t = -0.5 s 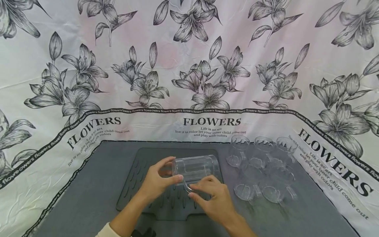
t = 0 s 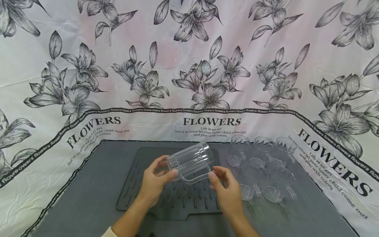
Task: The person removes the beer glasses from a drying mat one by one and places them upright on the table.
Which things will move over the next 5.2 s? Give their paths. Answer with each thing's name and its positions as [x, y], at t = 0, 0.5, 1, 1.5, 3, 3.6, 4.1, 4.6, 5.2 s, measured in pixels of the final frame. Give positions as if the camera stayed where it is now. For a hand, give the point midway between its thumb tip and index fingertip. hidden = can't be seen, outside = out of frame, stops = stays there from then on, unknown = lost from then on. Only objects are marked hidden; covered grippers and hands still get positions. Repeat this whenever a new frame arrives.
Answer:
clear beer mug with handle: [191, 162] [194, 163] [194, 162] [192, 163] [217, 153] [235, 149] [267, 145] [295, 145] [318, 151]
left hand: [177, 164] [181, 168] [188, 174] [190, 175] [135, 186] [134, 195] stops
right hand: [214, 170] [208, 174] [204, 170] [197, 174] [225, 170] [244, 168] [280, 165] [312, 167] [335, 172]

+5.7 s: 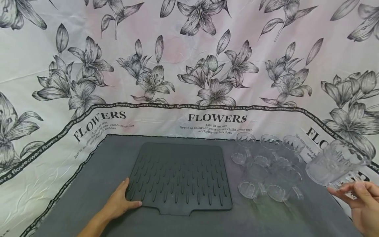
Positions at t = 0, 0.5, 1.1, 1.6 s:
clear beer mug with handle: [335, 164] [325, 178] [316, 184] [313, 185]
right hand: [351, 184] [340, 194] [331, 197] [327, 198]

